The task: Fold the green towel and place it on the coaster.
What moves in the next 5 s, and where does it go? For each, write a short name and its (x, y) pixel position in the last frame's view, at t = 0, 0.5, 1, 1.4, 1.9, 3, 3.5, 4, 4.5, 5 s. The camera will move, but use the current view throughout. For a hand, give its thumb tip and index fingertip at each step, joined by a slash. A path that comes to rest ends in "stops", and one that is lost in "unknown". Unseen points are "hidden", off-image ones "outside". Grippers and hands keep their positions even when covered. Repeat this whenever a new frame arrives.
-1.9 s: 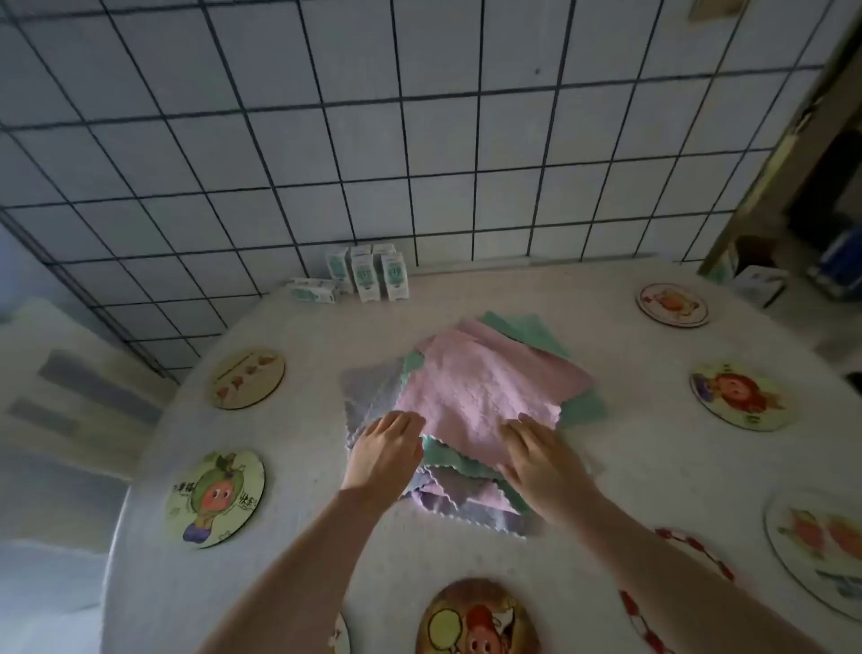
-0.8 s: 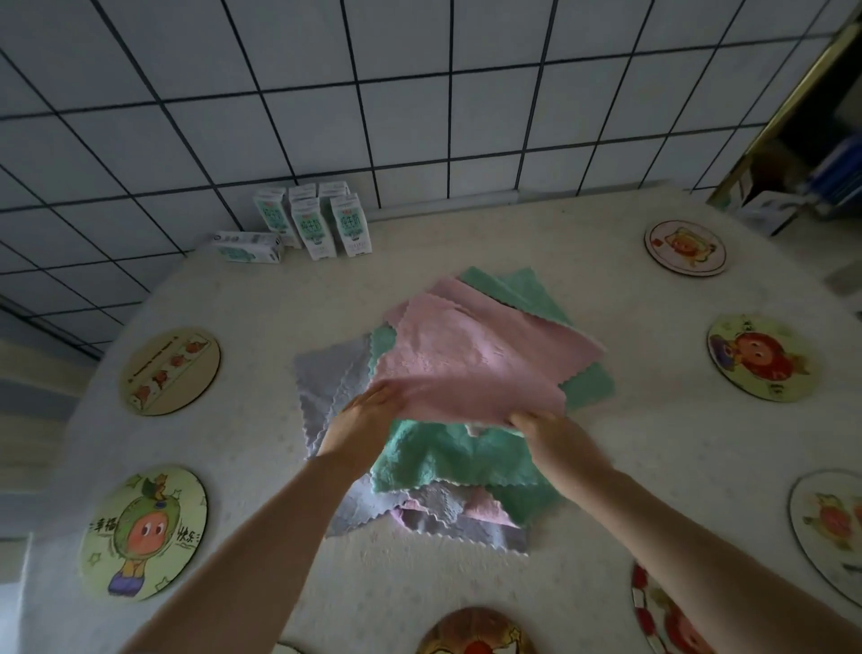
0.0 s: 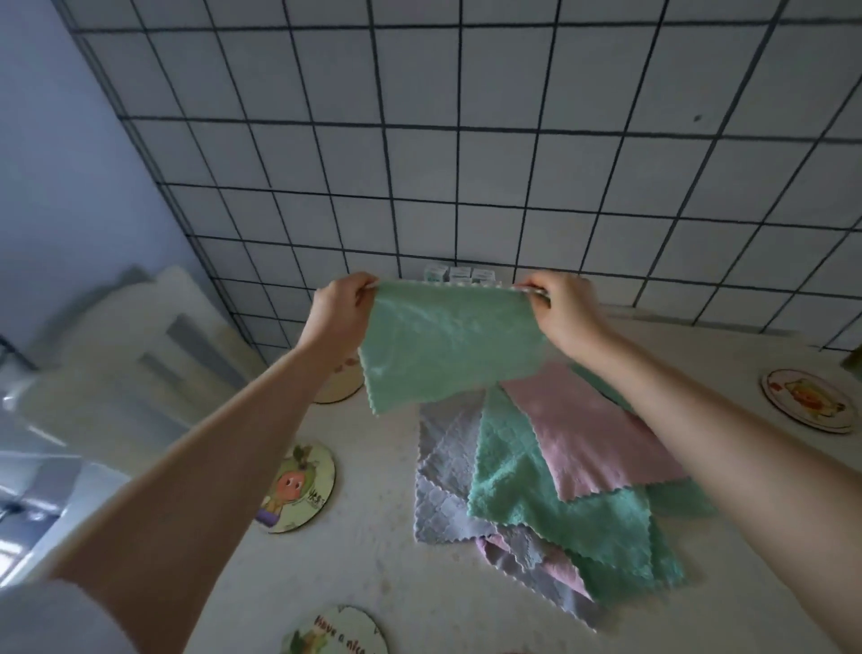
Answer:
green and pink two-sided towel: (451, 340) (283, 415) (281, 557) (282, 583) (300, 544) (298, 529) (301, 534) (302, 536) (297, 537) (259, 600)
left hand: (364, 287)/(379, 287) (176, 432)/(192, 411) outside/(207, 641) outside (218, 525)/(218, 518) (230, 528)/(233, 506) (265, 638)/(269, 580) (233, 640)/(229, 584) (228, 645)/(229, 582) outside/(304, 634)
right hand: (534, 291)/(519, 288) (366, 426)/(341, 413) (388, 630)/(350, 597) outside (388, 514)/(391, 528) (379, 514)/(393, 495) (376, 627)/(344, 568) (397, 621)/(372, 581) (389, 605)/(365, 586) outside

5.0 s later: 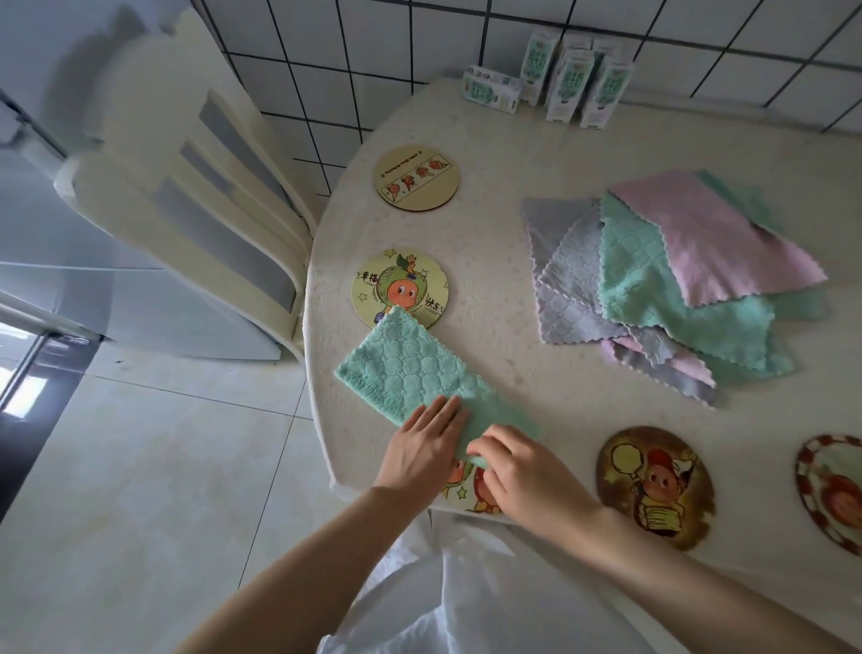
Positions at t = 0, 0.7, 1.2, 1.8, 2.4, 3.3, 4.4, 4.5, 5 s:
green and pink two-sided towel: (428, 384) (423, 400) (402, 384) (394, 379) (386, 372) (396, 382) (421, 169) (422, 160) (414, 173)
left hand: (459, 459)/(463, 412) (419, 443)/(429, 422) (386, 403)/(392, 416) (337, 380)/(339, 385) (404, 408)/(393, 371) (346, 392)/(344, 376) (374, 167)/(369, 159) (377, 154)/(373, 145) (364, 174)/(358, 165)
right hand: (487, 461)/(474, 456) (525, 393)/(458, 397) (438, 371)/(463, 367) (418, 331)/(425, 336) (408, 371)/(413, 333) (443, 388)/(451, 374) (467, 172)/(469, 164) (464, 162)/(466, 157) (461, 172)/(462, 181)

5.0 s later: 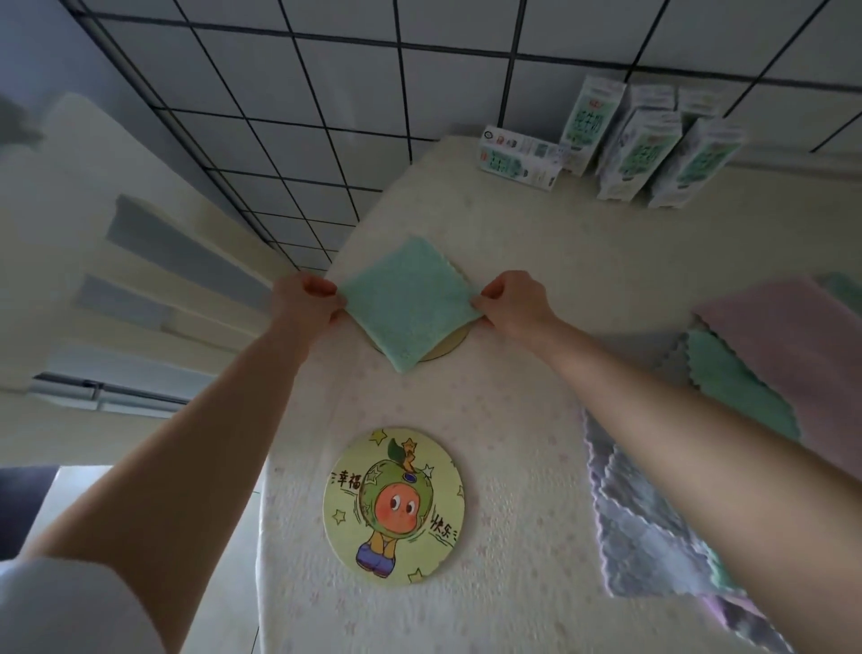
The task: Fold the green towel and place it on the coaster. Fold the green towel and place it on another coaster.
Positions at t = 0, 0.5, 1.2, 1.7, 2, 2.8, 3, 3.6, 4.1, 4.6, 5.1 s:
green and pink two-sided towel: (801, 364) (801, 364) (801, 364) (788, 372) (796, 372) (776, 287) (724, 250) (500, 426) (481, 564) (492, 601) (486, 578)
left hand: (342, 301)/(333, 288) (369, 380)/(371, 362) (747, 522)/(744, 501) (804, 487)/outside (813, 451)/(853, 416) (848, 255)/(852, 235) (825, 223)/(841, 193) (383, 637)/(398, 610) outside outside (376, 623)/(378, 620)
right hand: (480, 298)/(482, 306) (561, 426)/(556, 411) outside/(858, 559) outside/(860, 497) outside outside outside outside/(795, 645) outside outside (640, 634)/outside

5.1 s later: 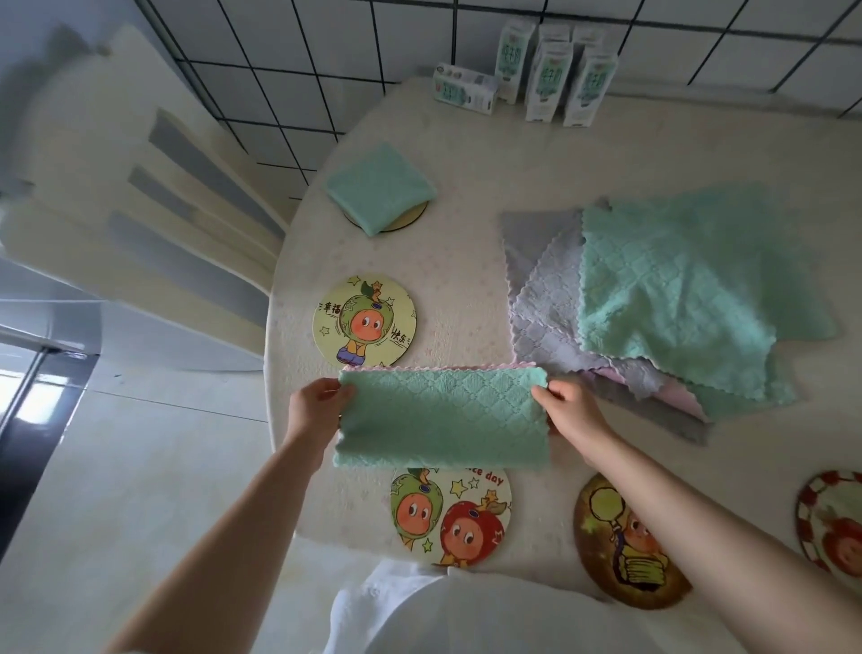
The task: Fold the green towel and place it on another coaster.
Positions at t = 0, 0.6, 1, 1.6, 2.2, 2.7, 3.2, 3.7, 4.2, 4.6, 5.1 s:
green and pink two-sided towel: (442, 417) (440, 412) (441, 414) (439, 417) (438, 419) (433, 454) (430, 469) (414, 443) (399, 436) (397, 432) (390, 428)
left hand: (350, 390)/(351, 387) (349, 370)/(344, 378) (382, 428)/(378, 400) (402, 500)/(397, 448) (373, 501)/(362, 451) (450, 522)/(440, 459) (453, 539)/(457, 501) (415, 489)/(422, 497) (377, 460)/(387, 461) (342, 433)/(343, 435) (327, 428)/(323, 428)
right hand: (533, 390)/(555, 407) (531, 378)/(549, 404) (531, 419)/(534, 392) (546, 496)/(504, 456) (548, 492)/(513, 459) (511, 539)/(485, 516) (518, 502)/(478, 483) (507, 435)/(468, 433) (439, 410)/(462, 414) (432, 381)/(442, 393) (424, 381)/(439, 381)

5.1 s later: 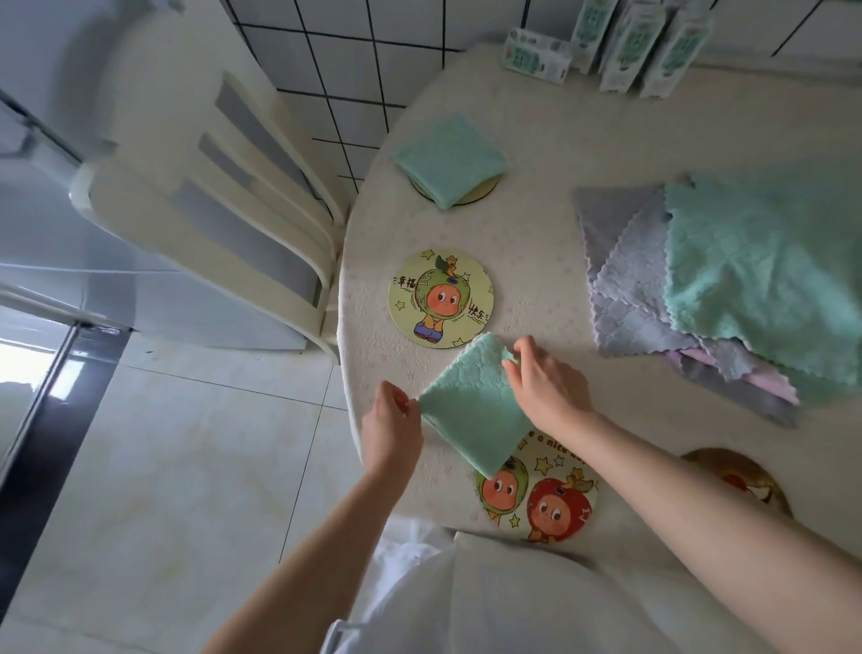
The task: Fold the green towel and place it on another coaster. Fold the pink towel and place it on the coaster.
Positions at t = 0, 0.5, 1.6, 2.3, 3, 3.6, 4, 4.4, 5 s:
green and pink two-sided towel: (477, 403) (479, 401) (477, 379) (436, 303) stops
pink and green two-sided towel: (765, 274) (765, 274) (765, 274) (765, 274) (765, 274) (767, 272) (762, 263) (781, 265) (833, 168)
left hand: (410, 402)/(407, 402) (480, 455)/(479, 399) (423, 386)/(417, 376) (381, 286)/(379, 282) (477, 269)/(484, 257) (723, 356)/(745, 329) (712, 326)/(721, 313) (719, 222)/(718, 234) (791, 109)/(800, 97)
right hand: (511, 357)/(524, 357) (525, 422)/(526, 382) (525, 380)/(534, 370) (487, 305)/(493, 308) (593, 312)/(591, 308) (816, 378)/(798, 350) (827, 338)/(822, 334) outside outside

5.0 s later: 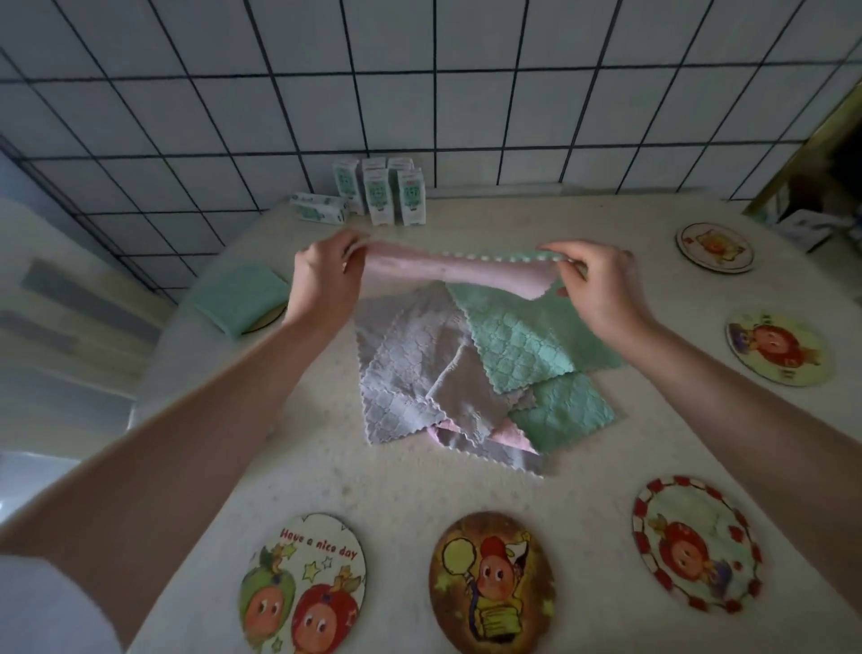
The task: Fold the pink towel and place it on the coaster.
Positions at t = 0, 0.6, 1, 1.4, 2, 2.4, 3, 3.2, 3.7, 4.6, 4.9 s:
pink and green two-sided towel: (461, 271) (317, 516) (316, 613) (326, 587) (339, 554) (339, 550) (321, 552) (327, 551) stops
left hand: (354, 249)/(367, 239) (207, 606)/(223, 579) outside (208, 609)/(205, 622) (237, 527)/(244, 523) (239, 512)/(244, 520) (294, 595)/(310, 556) (334, 639)/(349, 588) outside/(266, 594) (350, 653)/(351, 592) (360, 649)/(353, 588)
right hand: (563, 259)/(546, 243) (446, 576)/(416, 555) outside (438, 589)/(447, 582) (432, 504)/(444, 502) (432, 498)/(438, 504) (391, 570)/(389, 532) (364, 615)/(358, 570) (439, 633)/(422, 581) (443, 635)/(414, 595) (455, 616)/(422, 600)

